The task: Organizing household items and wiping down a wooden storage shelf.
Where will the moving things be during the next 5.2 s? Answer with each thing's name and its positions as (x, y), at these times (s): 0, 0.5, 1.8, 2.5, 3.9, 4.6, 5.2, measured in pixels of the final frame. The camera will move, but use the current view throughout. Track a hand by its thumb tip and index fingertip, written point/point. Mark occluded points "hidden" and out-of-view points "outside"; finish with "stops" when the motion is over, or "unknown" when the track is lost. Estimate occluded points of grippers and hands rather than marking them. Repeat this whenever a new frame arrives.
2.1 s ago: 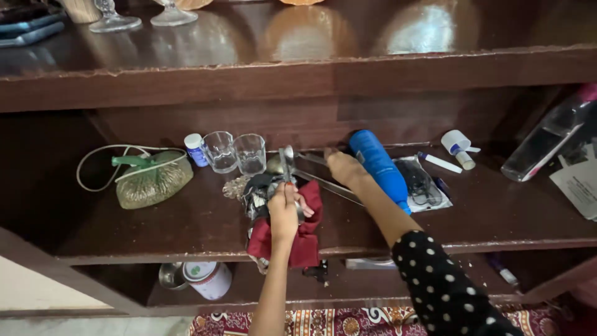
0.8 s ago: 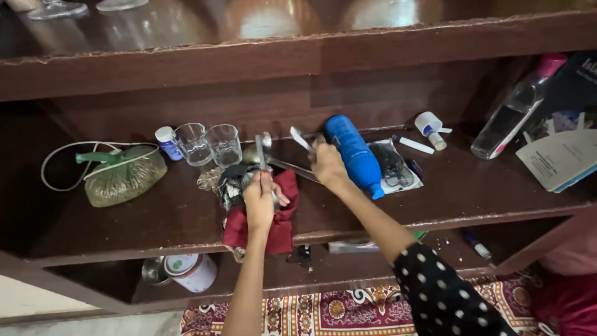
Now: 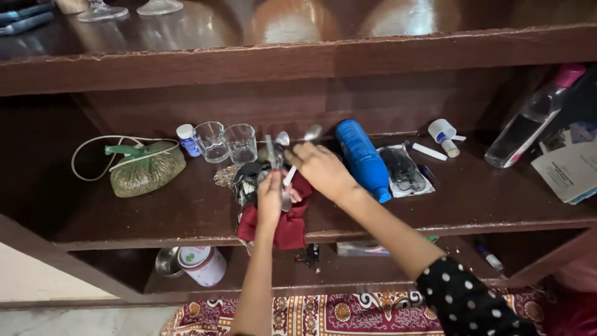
bunch of steel spoons: (277, 168) (277, 168) (189, 181) (198, 178) outside outside outside
small steel spoon: (298, 159) (283, 154) hidden hidden hidden hidden hidden
maroon and black-and-white cloth: (272, 207) (272, 207) (275, 199) (274, 198) (288, 177) stops
left hand: (275, 171)/(285, 180) (282, 173)/(289, 175) (194, 184)/(203, 189) (203, 183)/(210, 195) outside outside outside
right hand: (304, 165)/(291, 147) (296, 176)/(284, 153) (294, 179)/(295, 174) (294, 168)/(294, 159) outside outside outside

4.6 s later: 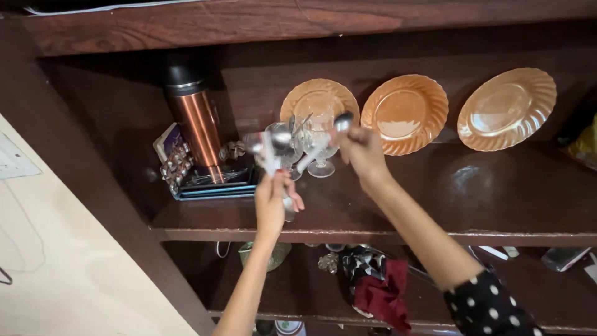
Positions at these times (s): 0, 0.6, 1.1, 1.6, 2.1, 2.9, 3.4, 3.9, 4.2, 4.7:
bunch of steel spoons: (273, 165) (256, 165) (265, 167) (254, 171) stops
large steel spoon: hidden (276, 191) (275, 182) (264, 179) (268, 178) (278, 120) (286, 101) (281, 116) (278, 126) (287, 121)
left hand: (279, 175)/(290, 177) (264, 171)/(275, 175) (272, 170)/(286, 176) (258, 172)/(274, 174) (264, 170)/(279, 177) (260, 170)/(278, 166) (262, 171)/(278, 170) (263, 170)/(277, 171) (262, 171)/(277, 172) (267, 172)/(281, 174)
right hand: (334, 138)/(330, 141) (299, 109)/(313, 115) (264, 142)/(272, 143) (302, 77)/(304, 79) (282, 90)/(289, 79) (280, 76)/(278, 78) (288, 124)/(286, 122) (283, 132)/(285, 135) (281, 137)/(275, 139) (284, 122)/(282, 115)

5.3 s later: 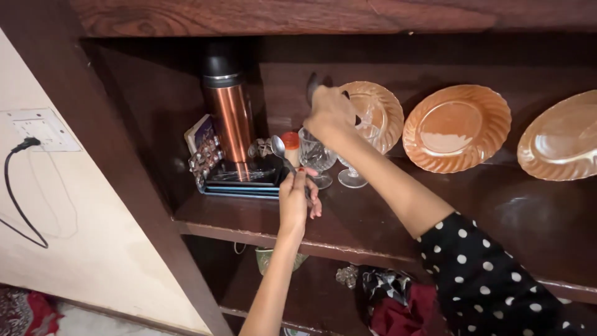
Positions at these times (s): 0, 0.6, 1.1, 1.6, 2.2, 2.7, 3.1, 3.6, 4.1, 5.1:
bunch of steel spoons: (291, 168) (295, 162) (301, 163) (318, 130) (325, 130) (320, 138) stops
large steel spoon: (314, 103) (329, 126) (334, 128) stops
left hand: (300, 171)/(314, 175) (304, 168)/(318, 174) (307, 167)/(323, 172) (299, 169)/(314, 178) (306, 174)/(317, 182) (302, 175)/(313, 182) (301, 178)/(313, 184) (301, 177)/(312, 183) (312, 188)/(322, 198) (337, 277)/(351, 232)
right hand: (310, 120)/(318, 113) (324, 112)/(321, 110) (298, 142)/(300, 140) (319, 111)/(325, 113) (321, 89)/(319, 82) (296, 129)/(275, 117) (318, 140)/(287, 115) (330, 141)/(313, 140) (364, 219)/(358, 213) (395, 287)/(381, 227)

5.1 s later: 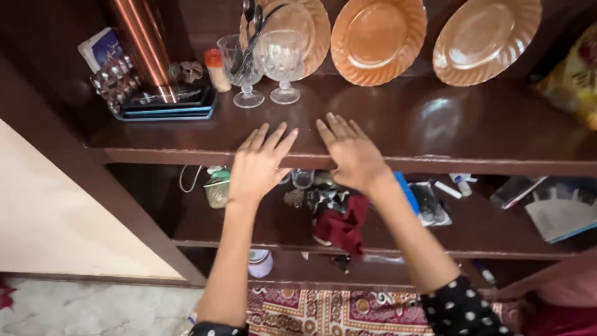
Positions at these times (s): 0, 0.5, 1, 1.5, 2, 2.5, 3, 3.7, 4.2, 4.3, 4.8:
maroon and black-and-white cloth: (338, 218) (338, 218) (338, 218) (338, 218) (332, 221) (315, 222) (320, 224) stops
long steel ladle: hidden hidden hidden hidden (358, 213) (358, 213) (362, 215) (370, 199) (269, 166) (254, 166) (254, 163)
small silvery ornament: (294, 198) (294, 198) (294, 198) (294, 198) (294, 198) hidden hidden (278, 199) (265, 207) stops
left hand: (287, 172)/(294, 129) (293, 176)/(298, 135) (295, 185)/(297, 147) (307, 215)/(292, 187) (298, 223)/(282, 197) (293, 221)/(291, 198) (279, 219)/(275, 198) (279, 220)/(274, 197) (263, 215)/(262, 200) stops
right hand: (336, 171)/(320, 121) (342, 176)/(332, 125) (342, 182)/(337, 141) (340, 217)/(339, 201) (330, 240)/(327, 225) (314, 241)/(310, 226) (338, 213)/(333, 202) (377, 204)/(375, 194) (281, 165)/(279, 160) (267, 165)/(261, 159) (266, 164)/(261, 161)

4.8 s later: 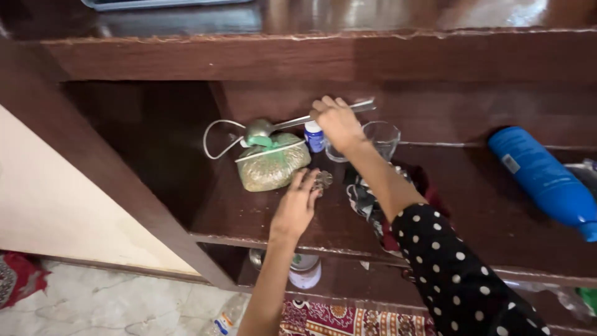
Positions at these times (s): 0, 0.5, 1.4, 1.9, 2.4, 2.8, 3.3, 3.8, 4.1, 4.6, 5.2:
maroon and black-and-white cloth: (387, 205) (404, 213) (347, 219) (453, 208) (384, 216) (381, 214) (381, 212) (372, 214) (299, 215) (384, 218) (307, 222)
long steel ladle: (308, 118) (301, 128) stops
small silvery ornament: (321, 180) (318, 183) (315, 175) (318, 180) (319, 177) (287, 142) (271, 141) (256, 140) stops
left hand: (317, 191)/(316, 170) (313, 193)/(313, 171) (308, 189)/(304, 164) (312, 190)/(311, 169) (314, 189)/(308, 165) (286, 154)/(274, 130) (261, 148)/(249, 122) (238, 196)/(232, 177) (229, 209)/(231, 181) (232, 208)/(239, 187) (236, 206)/(242, 187)
right hand: (322, 123)/(315, 119) (352, 218)/(353, 197) (309, 215)/(308, 195) (413, 189)/(412, 173) (343, 198)/(348, 180) (342, 198)/(347, 177) (339, 196)/(345, 177) (331, 199)/(345, 182) (256, 214)/(263, 195) (336, 201)/(338, 195) (263, 219)/(266, 202)

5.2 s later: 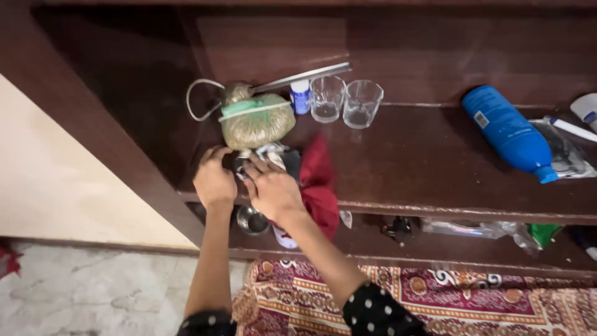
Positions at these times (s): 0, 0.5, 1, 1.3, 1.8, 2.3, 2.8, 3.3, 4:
maroon and black-and-white cloth: (295, 185) (407, 188) (404, 191) (425, 180) (423, 173) (435, 156) (436, 147) (416, 190) (410, 185)
left hand: (221, 169)/(226, 150) (254, 165)/(237, 150) (354, 174)/(344, 149) (352, 171)/(343, 148) (348, 167)/(344, 147) (352, 167)/(345, 145) stops
right hand: (250, 180)/(252, 164) (372, 169)/(365, 154) (358, 179)/(358, 159) (387, 164)/(380, 146) (389, 168)/(386, 156) (390, 143)/(382, 130) (401, 122)/(399, 111) (378, 174)/(374, 157) (370, 169)/(368, 149)

